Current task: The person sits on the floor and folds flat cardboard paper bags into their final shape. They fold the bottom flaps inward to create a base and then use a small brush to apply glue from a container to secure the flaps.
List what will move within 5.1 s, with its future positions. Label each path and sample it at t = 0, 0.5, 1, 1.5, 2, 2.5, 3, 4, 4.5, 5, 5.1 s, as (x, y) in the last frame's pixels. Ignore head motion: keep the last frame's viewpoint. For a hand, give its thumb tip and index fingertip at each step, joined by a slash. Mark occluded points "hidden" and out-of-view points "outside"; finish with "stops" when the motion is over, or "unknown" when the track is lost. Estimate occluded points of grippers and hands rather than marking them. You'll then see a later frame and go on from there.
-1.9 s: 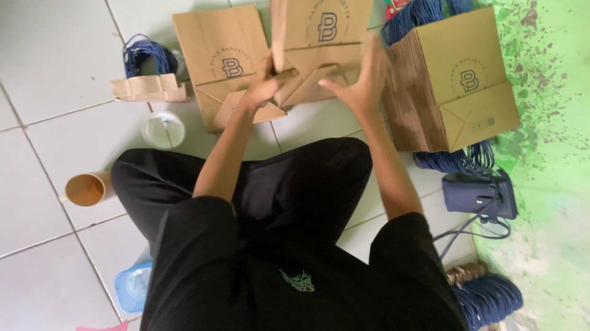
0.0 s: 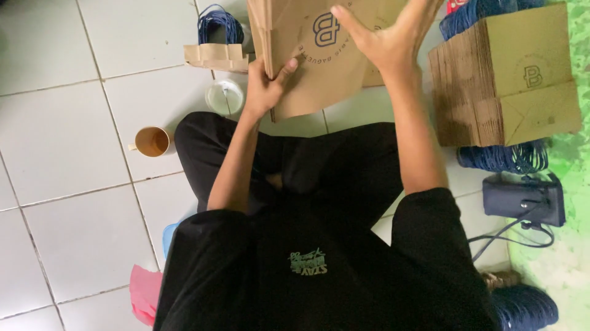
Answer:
bunch of flat brown paper bags: (321, 46) (292, 33) (290, 45) (290, 42) hidden hidden hidden hidden hidden hidden hidden
small bunch of flat brown paper bags: (380, 66) (380, 66) (380, 66) (380, 66) (380, 66) (380, 66) (380, 66) (380, 66) (404, 9) (410, 6) (413, 3)
left hand: (296, 62)/(282, 74) (272, 37)/(264, 25) (288, 111)/(266, 58) (277, 105)/(273, 62) (326, 97)/(324, 64) (350, 80)/(349, 75) (347, 90)/(353, 70) (349, 98)/(350, 75) (343, 82)/(347, 75) (351, 72)/(345, 72) (359, 61)/(349, 65)

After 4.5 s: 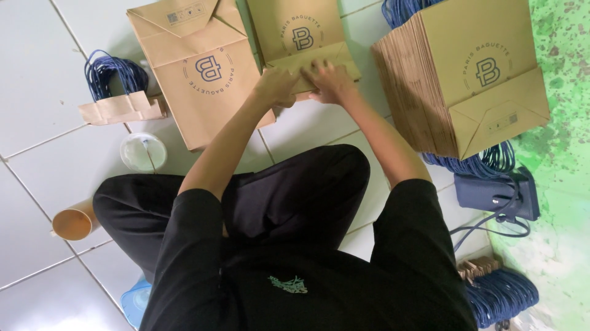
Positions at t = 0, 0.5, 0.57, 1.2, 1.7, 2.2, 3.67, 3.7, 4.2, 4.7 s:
brown paper bag with loose bottom flaps: hidden (311, 90) (311, 90) (311, 90) (312, 83) (310, 83) (513, 56) (523, 48) (317, 29) (324, 28)
left hand: (286, 93)/(290, 83) (288, 85)/(283, 85) (294, 73)/(285, 76) (300, 85)/(299, 68) (277, 68)/(289, 63) (292, 72)/(298, 62) (298, 91)/(310, 70) (298, 93)/(312, 71) (287, 94)/(281, 80) (298, 78)/(290, 75)
right hand: (310, 94)/(303, 67) (318, 101)/(316, 58) (317, 92)/(321, 47) (332, 68)/(324, 63) (320, 81)/(327, 80) (316, 74)/(320, 74) (545, 110)/outside (546, 106)/outside (352, 63)/(371, 58) (340, 83)/(365, 66)

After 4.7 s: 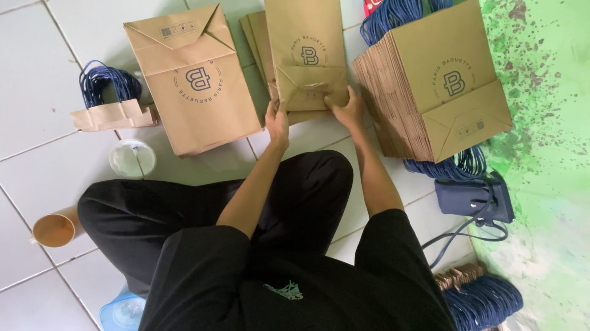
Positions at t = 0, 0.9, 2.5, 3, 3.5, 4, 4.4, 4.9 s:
small bunch of flat brown paper bags: (286, 72) (261, 56) (161, 137) (161, 136) (181, 150) (200, 78) hidden hidden
brown paper bag with loose bottom flaps: (309, 53) (293, 59) (203, 134) (187, 159) (180, 146) (190, 78) (201, 84) (201, 80)
left hand: (285, 97)/(278, 95) (246, 114)/(224, 77) (169, 163)/(138, 151) (171, 181)/(152, 157) (104, 134)/(83, 134) (138, 72)/(103, 43) (183, 107)/(150, 88) (215, 149)/(190, 111)
right hand: (325, 102)/(348, 87) (304, 109)/(325, 76) (179, 168)/(196, 145) (180, 180)/(191, 110) unknown

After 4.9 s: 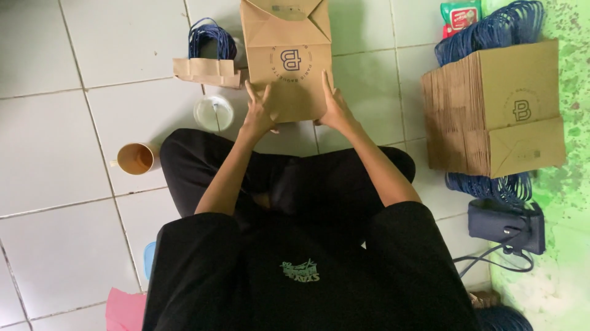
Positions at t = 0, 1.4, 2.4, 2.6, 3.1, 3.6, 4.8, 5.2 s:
stack of folded brown paper bags: (289, 59) (284, 55) (281, 56) (283, 54) (287, 35) stops
brown paper bag with loose bottom flaps: (289, 57) (298, 68) (297, 66) (296, 63) (293, 56) stops
left hand: (279, 124)/(268, 84) (266, 133)/(270, 89) (285, 135)/(266, 91) (277, 133)/(268, 93) (287, 132)/(267, 90) (295, 126)/(267, 80) (275, 30)/(275, 26) (280, 34)/(280, 16)
right hand: (311, 125)/(323, 68) (231, 28)/(254, 8) (346, 18)/(342, 32) (325, 19)/(325, 38) (258, 52)/(268, 19) (263, 54)/(274, 23) (288, 27)/(286, 7) (289, 38)/(287, 20)

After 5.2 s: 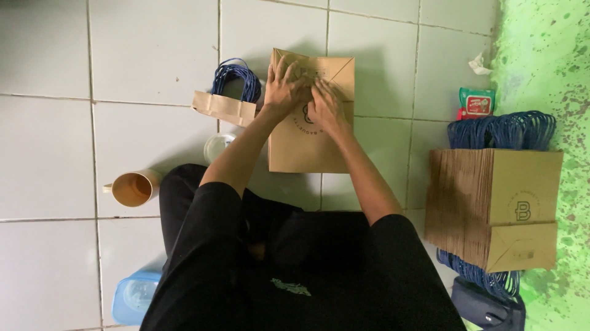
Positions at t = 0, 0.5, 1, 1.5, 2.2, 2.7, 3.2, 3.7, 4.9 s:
stack of folded brown paper bags: (312, 112) (312, 112) (312, 112) (312, 112) (312, 112) (322, 120) (320, 116) (356, 101) (434, 129)
brown paper bag with loose bottom flaps: (312, 112) (312, 112) (312, 112) (309, 103) (272, 95) (244, 128) (222, 126) (248, 131) (349, 120)
left hand: (304, 92)/(307, 76) (304, 83)/(302, 71) (305, 90)/(321, 66) (278, 98)/(285, 68) (241, 127)/(232, 109) (213, 156)/(200, 129) (192, 160)/(179, 135) (219, 159)/(209, 136) (317, 145)/(308, 122)
right hand: (312, 100)/(313, 82) (308, 98)/(304, 83) (311, 124)/(317, 102) (330, 131)/(349, 121) (344, 132)/(339, 120) (271, 133)/(269, 119) (262, 114)/(260, 107) (301, 121)/(303, 122) (373, 142)/(398, 131)

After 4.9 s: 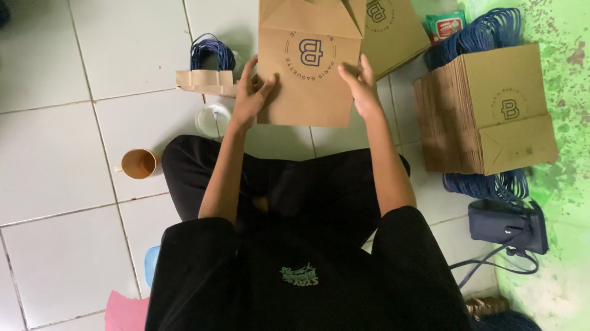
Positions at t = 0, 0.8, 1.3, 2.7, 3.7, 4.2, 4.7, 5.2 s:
brown paper bag with loose bottom flaps: (309, 53) (325, 99) (286, 49) (284, 73) (286, 71) (286, 72) (283, 81) (282, 80)
left hand: (277, 74)/(266, 57) (258, 96)/(255, 73) (287, 105)/(283, 102) (276, 124)/(268, 119) (280, 131)/(278, 106) (278, 134)/(277, 92) (285, 120)/(273, 91) (282, 120)/(277, 87)
right hand: (335, 67)/(361, 56) (353, 75)/(332, 65) (299, 89)/(298, 65) (302, 129)/(298, 123) (296, 111)/(296, 111) (295, 103)/(292, 88) (281, 91)/(282, 64) (293, 105)/(284, 82)

